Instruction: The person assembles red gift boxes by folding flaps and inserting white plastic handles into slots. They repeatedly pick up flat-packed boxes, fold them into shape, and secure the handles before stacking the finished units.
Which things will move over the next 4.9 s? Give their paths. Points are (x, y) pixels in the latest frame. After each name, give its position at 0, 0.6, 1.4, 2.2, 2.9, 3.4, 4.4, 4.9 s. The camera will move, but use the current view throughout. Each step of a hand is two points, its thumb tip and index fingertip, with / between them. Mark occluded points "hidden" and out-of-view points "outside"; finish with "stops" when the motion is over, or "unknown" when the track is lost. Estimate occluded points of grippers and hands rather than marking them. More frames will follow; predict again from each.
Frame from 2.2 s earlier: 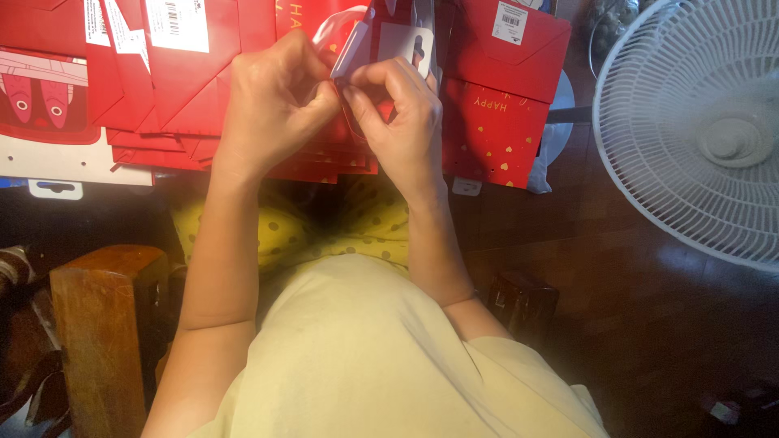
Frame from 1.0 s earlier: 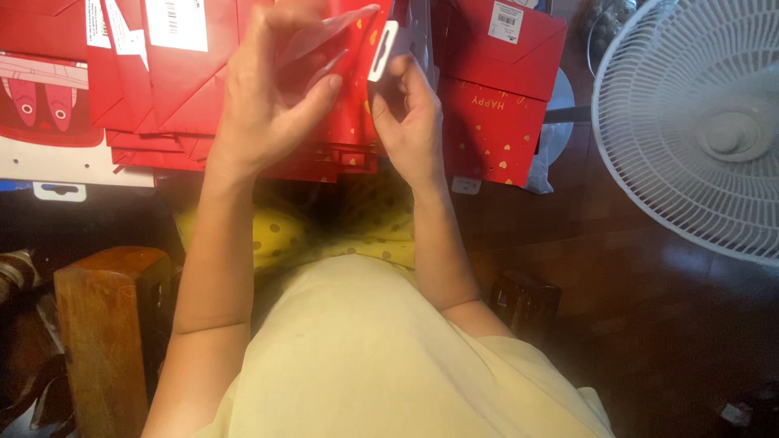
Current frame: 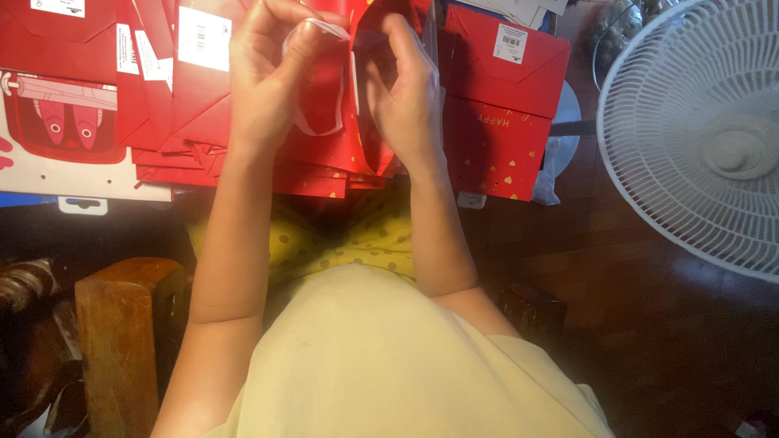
white ribbon handle: (304, 49) (317, 74) (330, 112) (337, 96) (340, 114) (341, 117) outside outside
left hand: (317, 26)/(314, 23) (322, 45)/(313, 23) (349, 59)/(344, 50) (369, 63)/(362, 20) (362, 47)/(360, 36) (361, 53)/(361, 44) outside outside
right hand: (364, 55)/(373, 19) (388, 70)/(390, 34) (379, 63)/(385, 44) (394, 58)/(399, 45) (396, 60)/(393, 40) (381, 68)/(389, 45) unknown

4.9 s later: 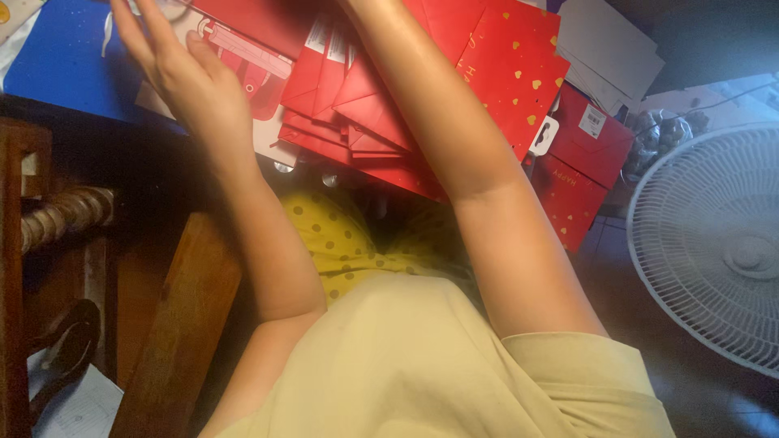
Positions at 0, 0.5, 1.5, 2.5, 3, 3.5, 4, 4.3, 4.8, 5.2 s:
red Valentine gift bag: hidden (461, 86) (492, 85) (455, 96) (462, 96) (449, 96) (459, 100) (461, 98) (463, 96) (473, 94)
white ribbon handle: hidden hidden (576, 83) (529, 132) (526, 131) (560, 152) (543, 102) (493, 90) (479, 89) (471, 78)
left hand: (197, 43)/outside (385, 72)/(384, 29) (514, 171)/(549, 146) (532, 138)/(549, 117) (522, 149)/(515, 139) (559, 154)/(555, 150) (534, 139)/(546, 95) (530, 105)/(527, 101) (510, 103)/(494, 47) (500, 150)/(507, 146)

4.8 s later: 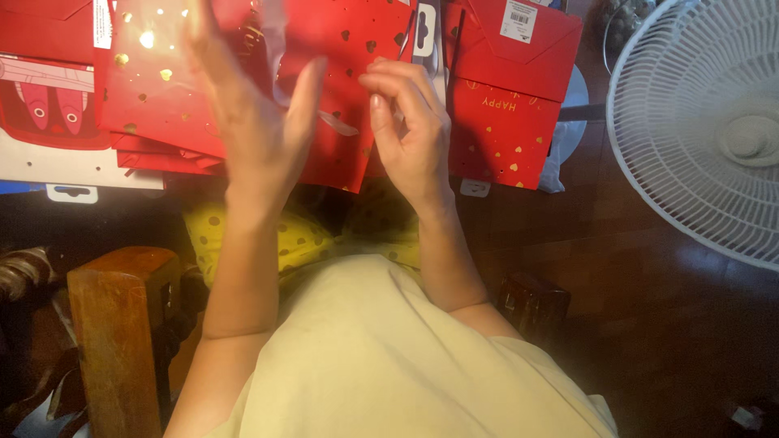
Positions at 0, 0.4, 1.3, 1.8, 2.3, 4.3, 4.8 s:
red Valentine gift bag: (256, 73) (251, 72) (257, 68) (261, 63) (256, 64) (221, 81) (230, 72)
white ribbon handle: (278, 55) (262, 43) (307, 54) (308, 54) (304, 54) (2, 73) outside
left hand: (319, 63)/outside (343, 123)/(339, 120) (335, 98)/(329, 95) (335, 102)/(333, 91) (333, 101)/(330, 99) outside unknown
right hand: (380, 93)/(370, 80) (404, 97)/(400, 75) (356, 102)/(372, 96) (358, 113)/(370, 106) (364, 103)/(372, 108) outside/(197, 12) unknown

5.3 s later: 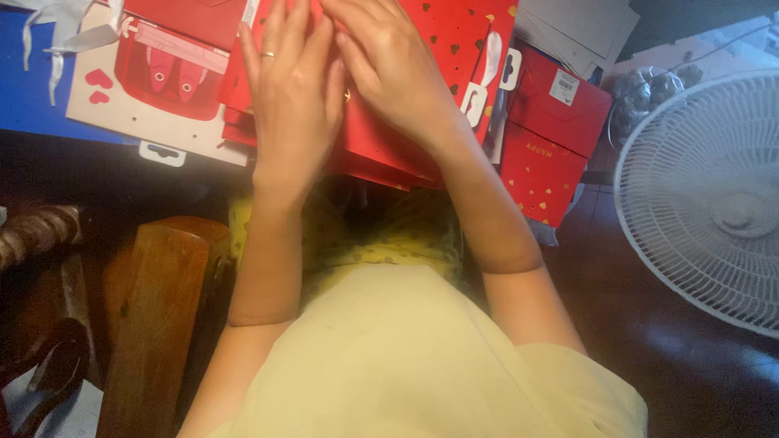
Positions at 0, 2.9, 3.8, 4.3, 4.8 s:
red Valentine gift bag: (377, 67) (544, 41) (483, 54) (492, 49) (508, 58)
right hand: (344, 31)/(335, 5) (554, 56)/(590, 3) (470, 47)/(473, 23) (480, 44)/(484, 28) (570, 149)/(576, 154)

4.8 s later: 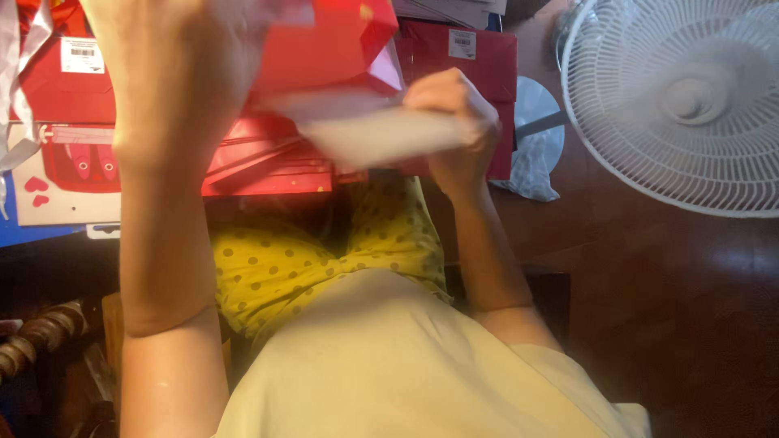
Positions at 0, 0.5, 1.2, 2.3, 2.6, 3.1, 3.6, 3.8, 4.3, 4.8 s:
red Valentine gift bag: (304, 43) (297, 34) (297, 31) (291, 80) (293, 89) (294, 84) (295, 88) (291, 88) (291, 91) (311, 82)
gray cardboard insert: (383, 134) (440, 33) (434, 0) stops
left hand: (253, 30)/(242, 30) (391, 114)/(387, 67) (417, 119)/(427, 93) (235, 62)/(209, 30) (236, 74)/(224, 64) (205, 60)/(161, 27) (234, 85)/(189, 43) (251, 92)/(186, 38) (292, 102)/(236, 48) (343, 115)/(288, 56)
right hand: (408, 102)/(414, 105) (457, 63)/(453, 66) (459, 6)/outside (363, 57)/(354, 10) (365, 51)/(365, 29) (365, 41)/(370, 7) (364, 61)/(376, 22) (366, 65)/(373, 27) (383, 128)/(391, 103) (403, 136)/(400, 124)

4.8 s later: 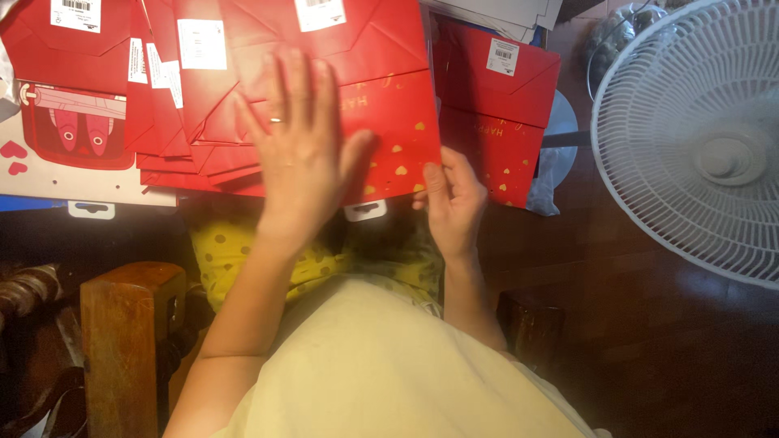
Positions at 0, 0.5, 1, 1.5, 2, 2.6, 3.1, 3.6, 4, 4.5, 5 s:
red Valentine gift bag: (341, 91) (483, 83) (486, 100) stops
red Valentine gift bag: (231, 79) (231, 79) (231, 79) (231, 79) (271, 87) (272, 86) (268, 81) (267, 80) (266, 82) (270, 79) (269, 76)
white ribbon handle: hidden (398, 50) (398, 50) (398, 50) (398, 50) (375, 82) (382, 103) (345, 79) (344, 66) stops
left hand: (370, 131)/(319, 60) (470, 185)/(475, 111) (480, 209)/(484, 153) (397, 94)/(364, 18) (353, 119)/(343, 75) (374, 104)/(355, 103) (372, 112)/(371, 114) (360, 131)/(355, 104) (354, 111)/(342, 106) (359, 114)/(357, 102) (356, 114)/(352, 104)
right hand: (432, 164)/(429, 149) (539, 165)/(531, 150) (536, 170)/(541, 162) (462, 139)/(461, 127) (385, 110)/(396, 73) (381, 120)/(385, 81) (364, 118)/(374, 68) (369, 132)/(383, 80) (394, 123)/(402, 93) (374, 132)/(389, 94) (376, 128)/(377, 119)

